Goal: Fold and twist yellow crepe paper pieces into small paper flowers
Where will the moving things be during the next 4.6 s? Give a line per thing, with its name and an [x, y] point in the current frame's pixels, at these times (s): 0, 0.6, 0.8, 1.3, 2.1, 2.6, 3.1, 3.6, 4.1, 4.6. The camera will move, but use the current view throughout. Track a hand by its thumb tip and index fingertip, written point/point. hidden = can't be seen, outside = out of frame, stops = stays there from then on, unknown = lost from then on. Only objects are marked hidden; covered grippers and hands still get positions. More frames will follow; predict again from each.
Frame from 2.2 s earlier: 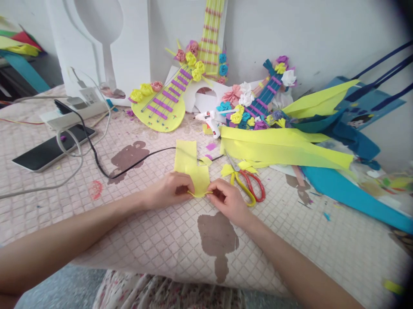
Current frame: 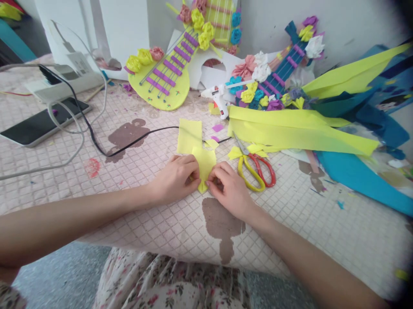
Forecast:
left hand: [197, 179]/[194, 181] [197, 179]/[194, 181] [197, 179]/[194, 181] [198, 180]/[199, 182] [201, 200]/[200, 181] [203, 192]/[199, 182] [190, 167]/[192, 168] [202, 185]/[202, 184] stops
right hand: [210, 182]/[211, 185] [210, 182]/[211, 185] [209, 182]/[210, 184] [210, 183]/[206, 184] [205, 194]/[205, 184] [203, 187]/[205, 184] [203, 189]/[205, 184] [212, 185]/[211, 178] stops

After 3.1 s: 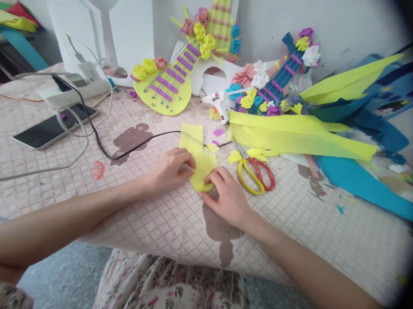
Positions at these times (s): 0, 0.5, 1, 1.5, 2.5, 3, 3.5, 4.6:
left hand: [191, 170]/[193, 171] [203, 188]/[203, 187] [203, 191]/[203, 185] [202, 191]/[203, 184] [202, 180]/[203, 180] [199, 187]/[204, 180] [198, 185]/[200, 184] [200, 183]/[201, 187]
right hand: [203, 192]/[206, 187] [213, 188]/[211, 181] [211, 187]/[209, 184] [211, 188]/[209, 184] [219, 183]/[215, 181] [212, 187]/[211, 183] [210, 187]/[210, 186] [210, 185]/[206, 187]

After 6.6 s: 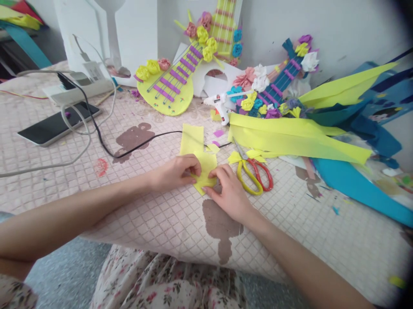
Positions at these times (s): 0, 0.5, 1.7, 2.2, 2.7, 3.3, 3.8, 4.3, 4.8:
small yellow crepe paper piece: [205, 171] [203, 168] [212, 178] [211, 166] [208, 165] [206, 171] stops
left hand: [195, 180]/[198, 178] [191, 160]/[190, 156] [204, 174]/[211, 165] [196, 161]/[197, 152] [195, 155]/[197, 142] [196, 169]/[201, 163] [198, 186]/[196, 189] [198, 183]/[197, 184] [199, 180]/[198, 183]
right hand: [207, 187]/[209, 180] [210, 183]/[211, 178] [219, 175]/[224, 155] [228, 169]/[222, 170] [223, 188]/[214, 176] [222, 183]/[217, 184] [220, 187]/[215, 183] [215, 187]/[213, 188] [214, 184]/[213, 186]

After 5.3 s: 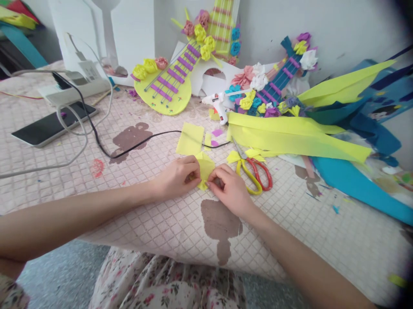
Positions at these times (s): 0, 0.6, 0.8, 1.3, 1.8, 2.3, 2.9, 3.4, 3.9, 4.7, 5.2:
left hand: [198, 178]/[196, 181] [198, 179]/[196, 181] [198, 179]/[195, 181] [199, 178]/[199, 181] [199, 180]/[199, 182] [200, 189]/[199, 181] [198, 181]/[199, 181] [201, 182]/[204, 184] [200, 185]/[208, 183] [193, 163]/[195, 158] [193, 164]/[197, 163]
right hand: [210, 183]/[211, 184] [209, 182]/[210, 183] [210, 182]/[210, 179] [209, 183]/[207, 184] [209, 183]/[207, 184] [207, 187]/[207, 183] [204, 187]/[207, 183] [203, 188]/[207, 183] [215, 181]/[213, 177] [221, 174]/[219, 171] [220, 176]/[215, 168]

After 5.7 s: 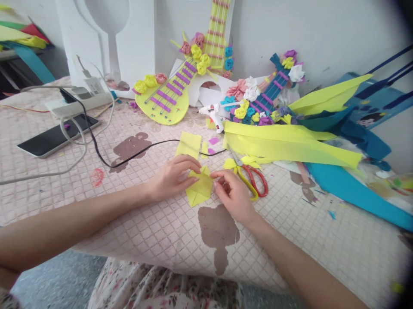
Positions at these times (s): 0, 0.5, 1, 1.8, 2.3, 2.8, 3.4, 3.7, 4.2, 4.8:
left hand: [198, 178]/[201, 176] [200, 198]/[197, 199] [190, 181]/[189, 185] [187, 193]/[188, 192] [188, 187]/[185, 188] stops
right hand: [216, 183]/[212, 178] [217, 181]/[213, 176] [215, 191]/[217, 181] [216, 192]/[215, 194] [217, 194]/[216, 195] [216, 192]/[216, 194] stops

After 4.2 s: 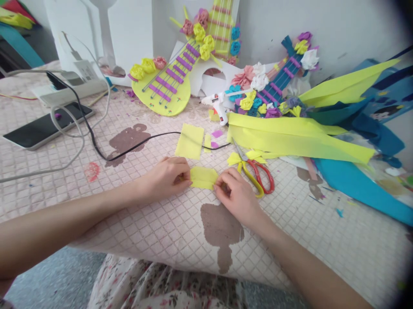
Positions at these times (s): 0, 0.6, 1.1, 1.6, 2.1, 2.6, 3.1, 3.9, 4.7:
small yellow crepe paper piece: [203, 178] [203, 178] [203, 178] [202, 178] [203, 177] [201, 177] [200, 178] [205, 163] [203, 171]
left hand: [189, 180]/[184, 184] [189, 180]/[184, 183] [187, 181]/[183, 184] [190, 181]/[191, 184] [194, 183]/[188, 181] [188, 178]/[189, 171] [195, 171]/[194, 167] [207, 176]/[210, 175] [204, 201]/[204, 197]
right hand: [218, 187]/[219, 190] [218, 187]/[219, 190] [218, 187]/[219, 189] [217, 187]/[214, 188] [214, 186]/[215, 186] [223, 185]/[221, 182] [223, 182]/[220, 182] [208, 188]/[211, 184] [220, 182]/[215, 185]

